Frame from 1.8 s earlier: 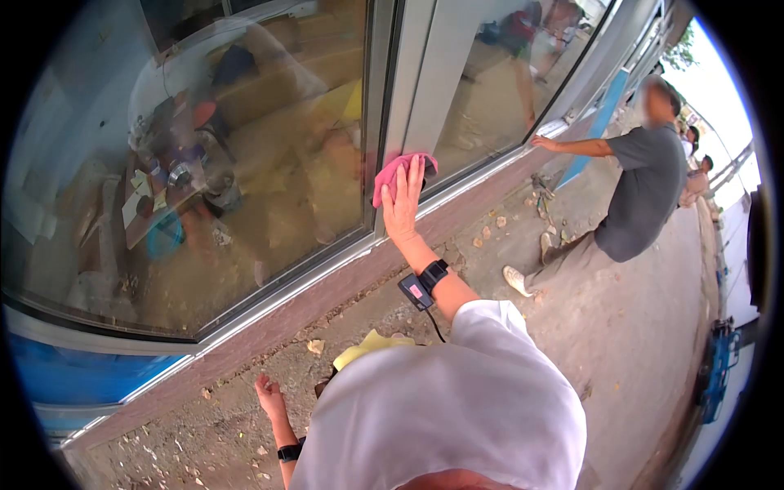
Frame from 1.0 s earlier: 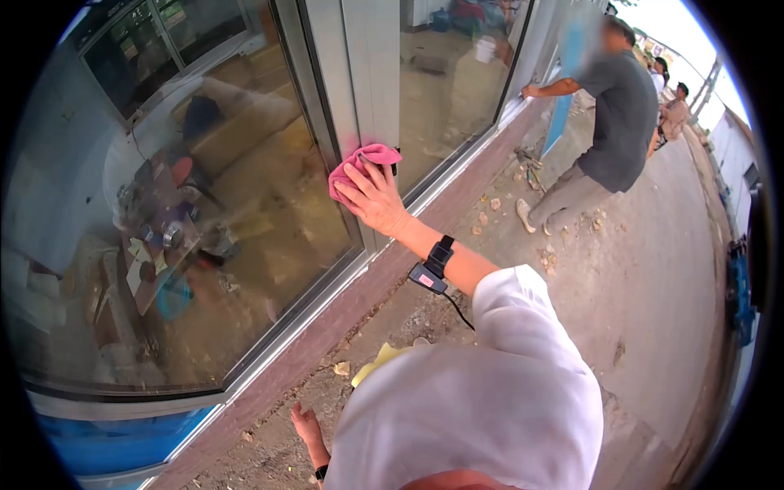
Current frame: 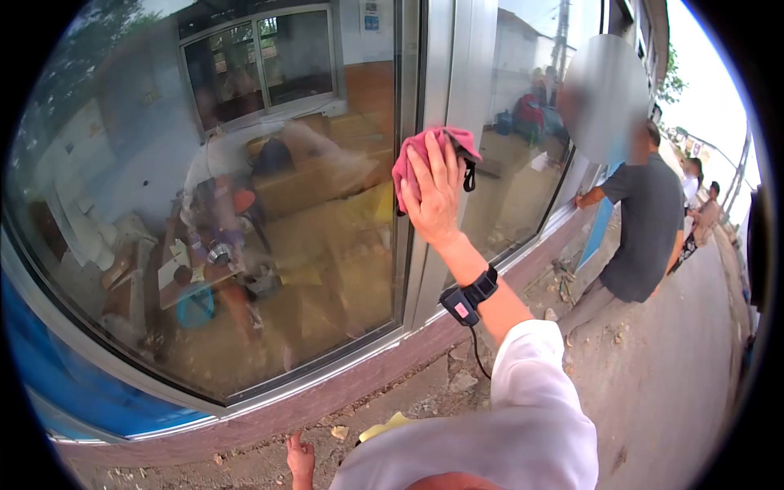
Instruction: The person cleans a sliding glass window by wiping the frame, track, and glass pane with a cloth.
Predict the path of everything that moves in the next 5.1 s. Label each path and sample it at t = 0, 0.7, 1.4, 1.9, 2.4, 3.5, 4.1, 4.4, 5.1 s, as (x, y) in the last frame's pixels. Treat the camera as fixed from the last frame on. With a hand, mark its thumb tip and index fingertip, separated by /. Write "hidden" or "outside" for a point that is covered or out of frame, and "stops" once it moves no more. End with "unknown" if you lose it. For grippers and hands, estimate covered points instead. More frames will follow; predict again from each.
pink cleaning cloth with black trim: (434, 162) (425, 225) (411, 178) (416, 281) hidden (398, 332) (302, 435) (318, 426) (290, 415)
left hand: (309, 446)/(298, 433) (314, 441)/(306, 425) (323, 442)/(313, 427) (311, 452)/(298, 438) (313, 450)/(300, 437) (314, 471)/(303, 461) (272, 450)/(260, 436) (296, 442)/(279, 416) (293, 415)/(286, 416)
right hand: (408, 180)/(411, 150) (397, 241)/(402, 222) (408, 168)/(407, 136) (401, 292)/(405, 273) (442, 155)/(472, 132) (395, 328)/(402, 331) (307, 428)/(311, 421) (317, 431)/(320, 423) (315, 392)/(317, 370)

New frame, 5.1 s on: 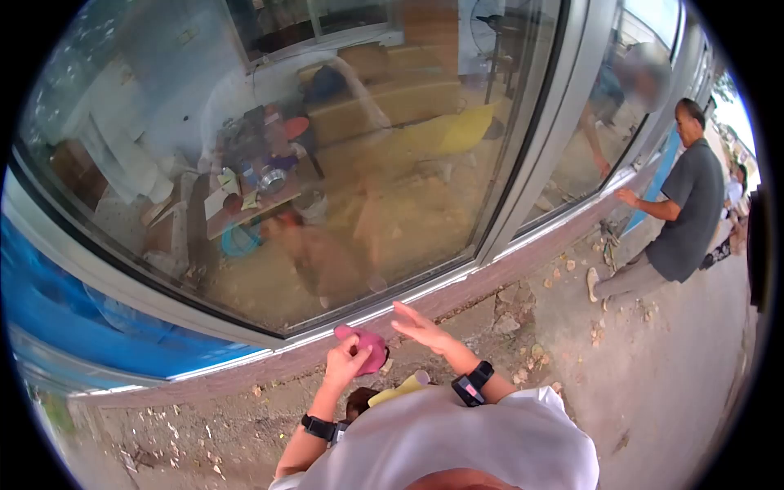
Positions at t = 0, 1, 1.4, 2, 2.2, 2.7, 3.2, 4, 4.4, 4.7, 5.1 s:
pink cleaning cloth with black trim: (366, 349) (140, 220) outside hidden hidden hidden hidden hidden hidden hidden hidden
left hand: (370, 349)/(361, 351) (211, 360)/(210, 352) (162, 328)/(159, 318) (173, 287)/(149, 272) (171, 290)/(155, 272) stops
right hand: (395, 325)/(397, 301) (147, 263)/(132, 254) outside unknown

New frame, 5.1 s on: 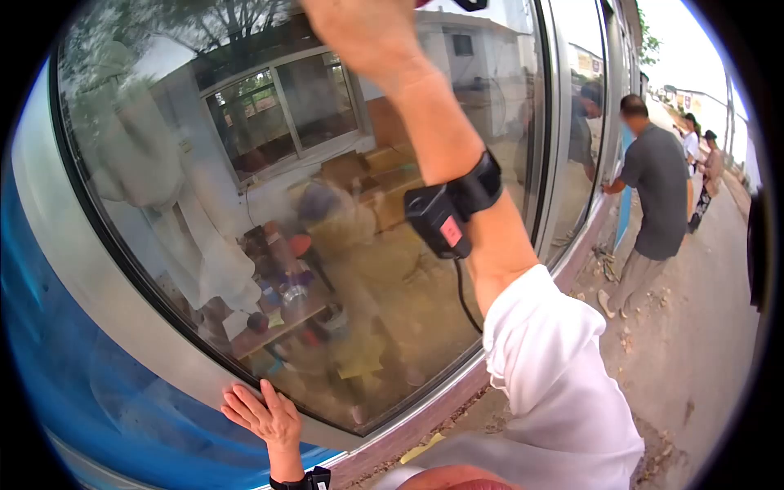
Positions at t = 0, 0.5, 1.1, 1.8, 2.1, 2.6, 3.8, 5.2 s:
pink cleaning cloth with black trim: (441, 4) (348, 138) (528, 144) (331, 394) (433, 353) (531, 258) (466, 370) (499, 302)
left hand: (274, 396)/(259, 377) (274, 393)/(260, 379) (274, 391)/(260, 379) (274, 403)/(228, 373) (283, 347)/(241, 313) (287, 344)/(252, 311) outside/(260, 461) (441, 402)/(407, 386)
right hand: outside (351, 189)/(342, 161) (497, 161)/(514, 139) (341, 400)/(335, 396) (431, 357)/(429, 349) (515, 271)/(525, 259) (473, 350)/(462, 357) (494, 309)/(503, 293)

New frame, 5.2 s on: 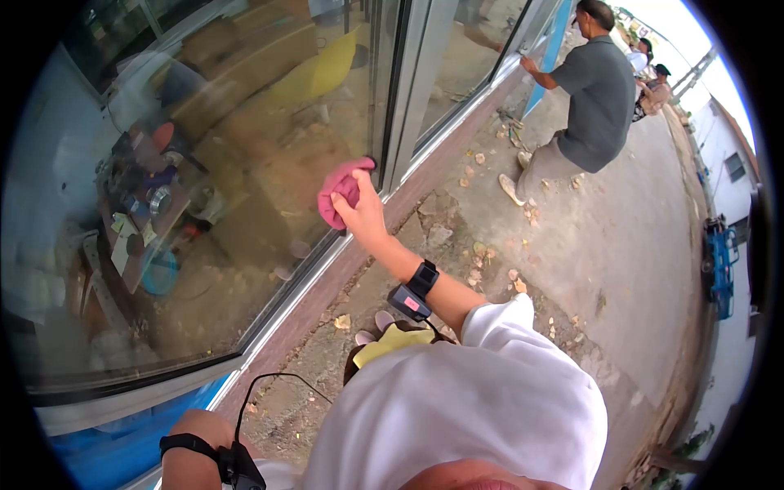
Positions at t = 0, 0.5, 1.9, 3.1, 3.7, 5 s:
pink cleaning cloth with black trim: (342, 192) (342, 166) (370, 201) (104, 355) (39, 288) (58, 335)
right hand: (334, 202)/(348, 179) (333, 176)/(347, 148) (374, 195)/(385, 187) (120, 373)/(106, 365) (68, 293)/(50, 298) (76, 358)/(66, 341)

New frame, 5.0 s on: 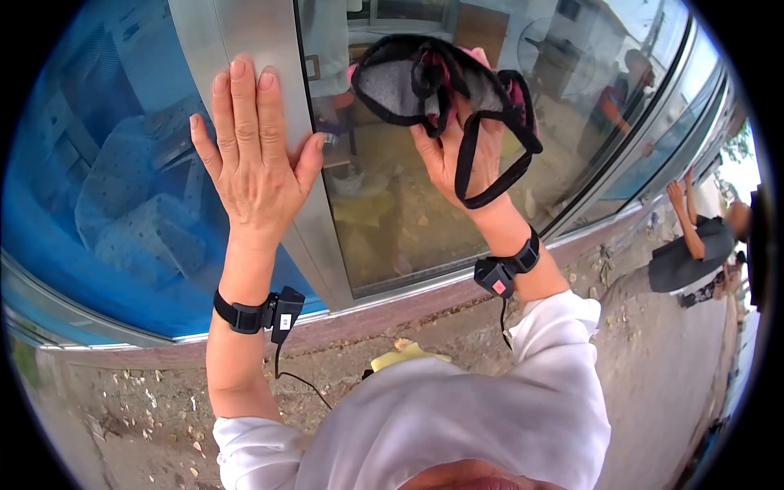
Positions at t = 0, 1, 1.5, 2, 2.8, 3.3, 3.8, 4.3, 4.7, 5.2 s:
pink cleaning cloth with black trim: (443, 92) (463, 250) (530, 231) (551, 159) (545, 201) (528, 216) (556, 93) (616, 52) (661, 78) (425, 59)
left hand: (315, 130)/(265, 72) (446, 279)/(461, 248) (507, 240)/(523, 217) (364, 160)/(356, 120) (568, 475)/(612, 427) outside/(462, 476) (322, 133)/(295, 67) (305, 117)/(270, 63) stops
right hand: (418, 122)/(426, 104) (467, 260)/(460, 237) (527, 240)/(531, 198) (535, 163)/(562, 147) (535, 207)/(553, 185) (526, 208)/(549, 195) (538, 100)/(564, 61) (603, 45)/(613, 22) (659, 77)/(670, 74) (360, 93)/(317, 67)

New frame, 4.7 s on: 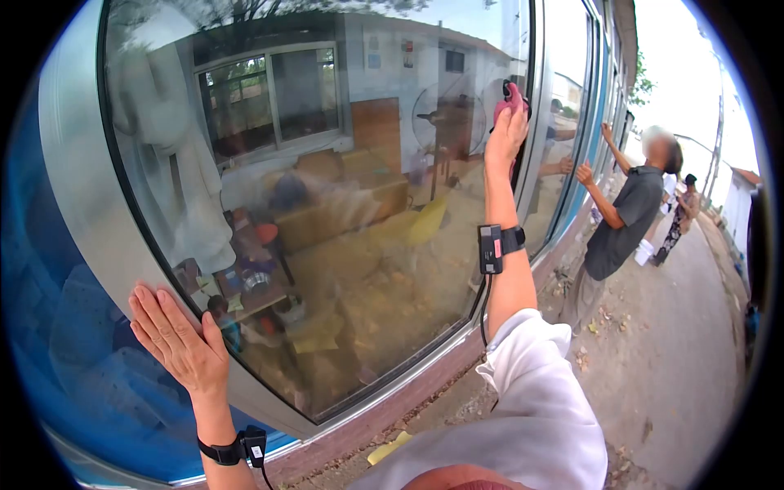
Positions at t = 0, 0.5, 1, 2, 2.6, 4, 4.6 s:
pink cleaning cloth with black trim: (510, 108) (242, 257) (518, 101) (228, 150) hidden hidden outside
left hand: (197, 311)/(156, 287) (194, 313)/(155, 288) (192, 314)/(157, 288) (182, 282)/(136, 245) (158, 249)/(129, 197) (158, 265)/(127, 213) (166, 270)/(127, 214)
right hand: (506, 109)/(518, 96) (212, 297)/(178, 290) (513, 107)/(523, 90) (146, 205)/(110, 205) (509, 9)/outside outside outside

